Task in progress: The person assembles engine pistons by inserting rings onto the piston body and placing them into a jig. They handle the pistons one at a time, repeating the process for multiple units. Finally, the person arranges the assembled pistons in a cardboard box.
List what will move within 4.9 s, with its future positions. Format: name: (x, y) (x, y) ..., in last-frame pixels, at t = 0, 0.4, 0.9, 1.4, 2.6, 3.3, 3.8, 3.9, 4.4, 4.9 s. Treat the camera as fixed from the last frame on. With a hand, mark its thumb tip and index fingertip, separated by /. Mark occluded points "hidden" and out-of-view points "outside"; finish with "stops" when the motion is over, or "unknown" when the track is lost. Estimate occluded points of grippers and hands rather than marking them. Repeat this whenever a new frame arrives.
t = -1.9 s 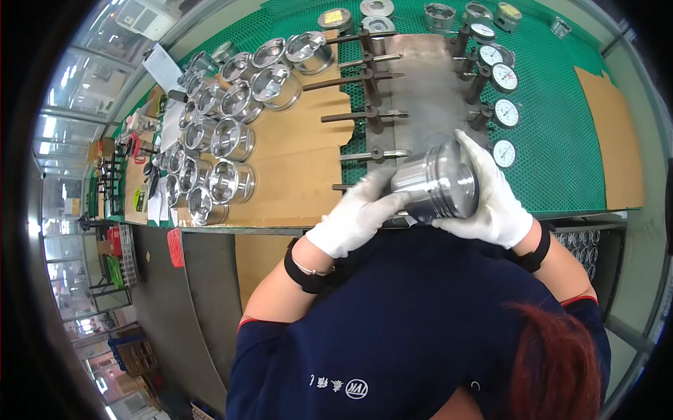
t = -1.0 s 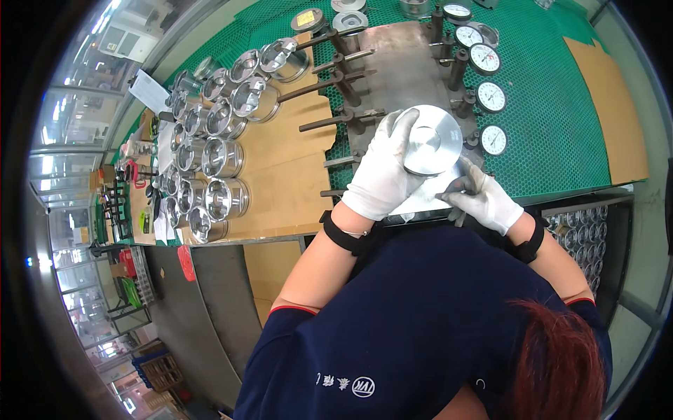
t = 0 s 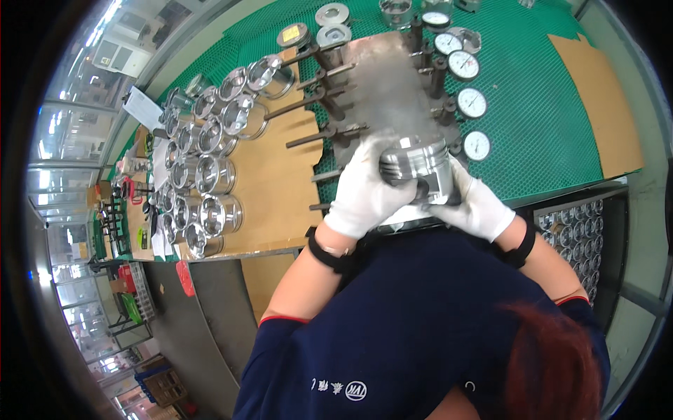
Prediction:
silver aluminium piston: (416, 171) (546, 95) (496, 48) stops
silver aluminium piston: (221, 214) (221, 214) (221, 214) (222, 214) (409, 168) (409, 149) (437, 169) (463, 176) (539, 77) (523, 52)
left hand: (406, 173)/(394, 130) (377, 186)/(376, 154) (290, 220)/(275, 212) (231, 197)/(221, 204) (411, 194)/(397, 141) (414, 178)/(395, 119) (406, 173)/(403, 149) (420, 183)/(425, 156) (338, 214)/(334, 196) (296, 201)/(278, 191)
right hand: (433, 206)/(442, 144) (548, 111)/(539, 95) (502, 50)/(497, 61) (535, 92)/(528, 93) (438, 204)/(440, 148) (435, 202)/(439, 162) (449, 192)/(454, 138) (477, 176)/(466, 142) (543, 83)/(541, 90) (538, 74)/(535, 68)

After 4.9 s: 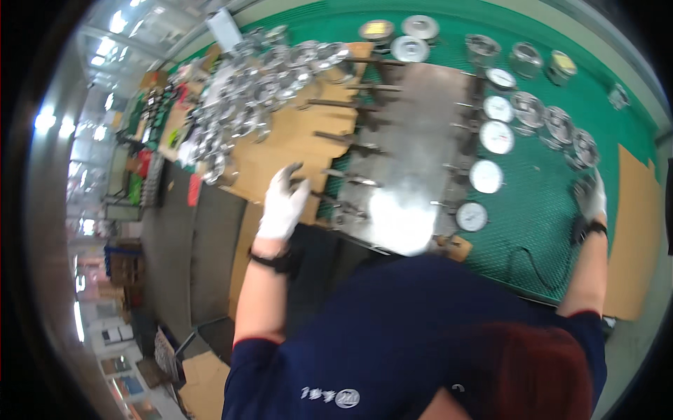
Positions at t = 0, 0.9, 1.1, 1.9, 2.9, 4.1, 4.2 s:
silver aluminium piston: (250, 124) (288, 174) (337, 222) (402, 194) (543, 238) (600, 170) (600, 170)
left hand: (304, 181)/(295, 166) (269, 160)/(287, 157) (325, 198)/(350, 191) (402, 221)/(404, 162) (411, 226)/(432, 195) (240, 176)/(232, 161) (233, 175)/(225, 160)
right hand: (587, 176)/(588, 169) (406, 251)/(409, 202) (355, 257)/(379, 181) (410, 246)/(438, 213) (562, 241)/(546, 225) (588, 252)/(587, 249) (587, 256)/(587, 253)

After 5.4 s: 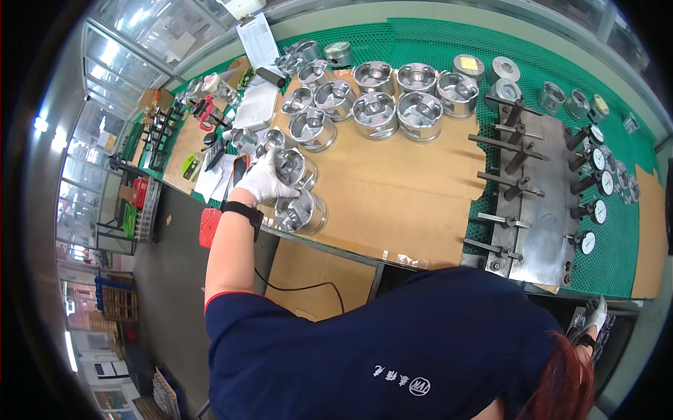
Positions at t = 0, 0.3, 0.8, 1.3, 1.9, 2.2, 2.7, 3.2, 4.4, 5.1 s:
silver aluminium piston: (301, 212) (301, 212) (305, 212) (367, 229) (439, 228) stops
silver aluminium piston: (296, 169) (301, 169) (307, 167) (372, 179) (442, 176) stops
silver aluminium piston: hidden hidden hidden (312, 218) (388, 218) stops
silver aluminium piston: (273, 143) (272, 151) (268, 167) (325, 175) (392, 167) stops
silver aluminium piston: (312, 129) (312, 129) (312, 129) (312, 129) (312, 129) (312, 129) (326, 148) (334, 215) (351, 220) (351, 220)
silver aluminium piston: (334, 100) (334, 100) (334, 100) (334, 100) (335, 97) (331, 105) (332, 111) (347, 169) stops
silver aluminium piston: (298, 102) (298, 102) (298, 102) (298, 102) (296, 99) (295, 107) (298, 121) (299, 187) (585, 260) (569, 237)
left hand: (295, 196)/(274, 148) (297, 192)/(269, 150) (293, 196)/(292, 178) (358, 212)/(355, 194) (324, 116)/(332, 100) (312, 116)/(326, 101) (314, 131)/(314, 121) (331, 199)/(317, 162) (534, 272)/(540, 227) (542, 259)/(559, 210)
right hand: (604, 296)/(602, 293) (602, 304)/(600, 301) (600, 291)/(599, 288) (600, 295)/(599, 292) (598, 327)/(600, 322) (578, 350)/(579, 347) (587, 316)/(586, 313) (608, 280)/(608, 277) (557, 278)/(585, 228) (546, 276)/(552, 247)

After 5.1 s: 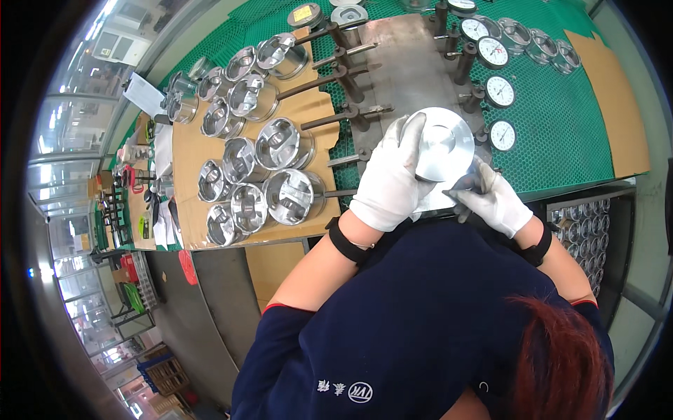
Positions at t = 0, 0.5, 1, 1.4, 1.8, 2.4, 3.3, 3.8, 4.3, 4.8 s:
silver aluminium piston: (293, 196) (293, 196) (293, 196) (293, 196) (295, 191) (284, 206) (430, 166) (439, 148) (440, 135) (440, 134)
silver aluminium piston: (439, 145) (439, 134) (442, 133) (537, 154) (577, 106) (571, 85) (580, 84) stops
left hand: (438, 179)/(421, 116) (438, 169)/(421, 103) (439, 168)/(421, 105) (491, 188)/(494, 129) (311, 199)/(287, 166) (312, 221)/(288, 210) (414, 204)/(401, 147) (436, 179)/(424, 118) (436, 168)/(422, 104) (438, 167)/(424, 103)
right hand: (455, 196)/(461, 156) (458, 191)/(463, 149) (457, 192)/(464, 151) (551, 151)/(529, 119) (584, 110)/(576, 116) (582, 87)/(576, 90) (439, 199)/(429, 122) (460, 198)/(458, 165) (458, 194)/(463, 151) (456, 195)/(462, 156)

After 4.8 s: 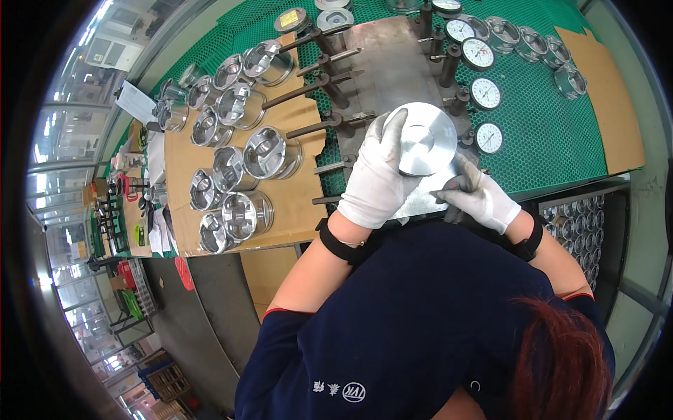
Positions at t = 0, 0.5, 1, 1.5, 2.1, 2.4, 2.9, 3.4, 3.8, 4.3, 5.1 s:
silver aluminium piston: (424, 140) (423, 140) (423, 140) (445, 181) (547, 90) (540, 79) (548, 75) stops
silver aluminium piston: (246, 215) (246, 215) (246, 215) (246, 215) (245, 212) (243, 208) (267, 223) (423, 176) (423, 164) (423, 140) (423, 139)
left hand: (424, 172)/(407, 108) (424, 172)/(405, 108) (424, 171)/(404, 109) (429, 196)/(415, 159) (267, 212)/(235, 203) (257, 198)/(242, 202) (246, 206)/(251, 207) (378, 205)/(368, 172) (427, 192)/(407, 134) (421, 170)/(405, 110) (425, 170)/(405, 108)
right hand: (443, 199)/(449, 159) (443, 197)/(449, 154) (442, 199)/(448, 159) (456, 200)/(474, 130) (555, 90)/(550, 100) (548, 79)/(550, 86) (556, 102)/(550, 86) (432, 214)/(426, 125) (451, 192)/(452, 130) (447, 199)/(449, 155) (445, 199)/(450, 153)

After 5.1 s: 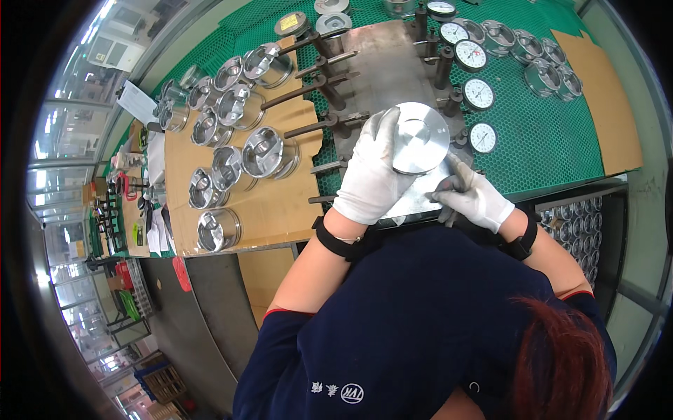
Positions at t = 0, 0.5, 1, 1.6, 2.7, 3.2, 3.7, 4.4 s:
silver aluminium piston: (269, 153) (269, 153) (267, 152) (268, 231) (420, 155) (417, 140) (416, 139) (506, 177)
silver aluminium piston: (416, 138) (454, 173) (544, 101) (514, 68) stops
left hand: (419, 169)/(399, 108) (434, 181)/(423, 151) (286, 157)/(274, 147) (265, 213)/(258, 218) (415, 187)/(400, 129) (416, 173)/(397, 112) (412, 170)/(394, 112) (435, 197)/(441, 149)
right hand: (439, 198)/(444, 154) (464, 186)/(462, 138) (550, 102)/(540, 107) (529, 81)/(534, 79) (447, 198)/(447, 152) (442, 199)/(443, 154) (440, 198)/(443, 154) (528, 163)/(497, 138)

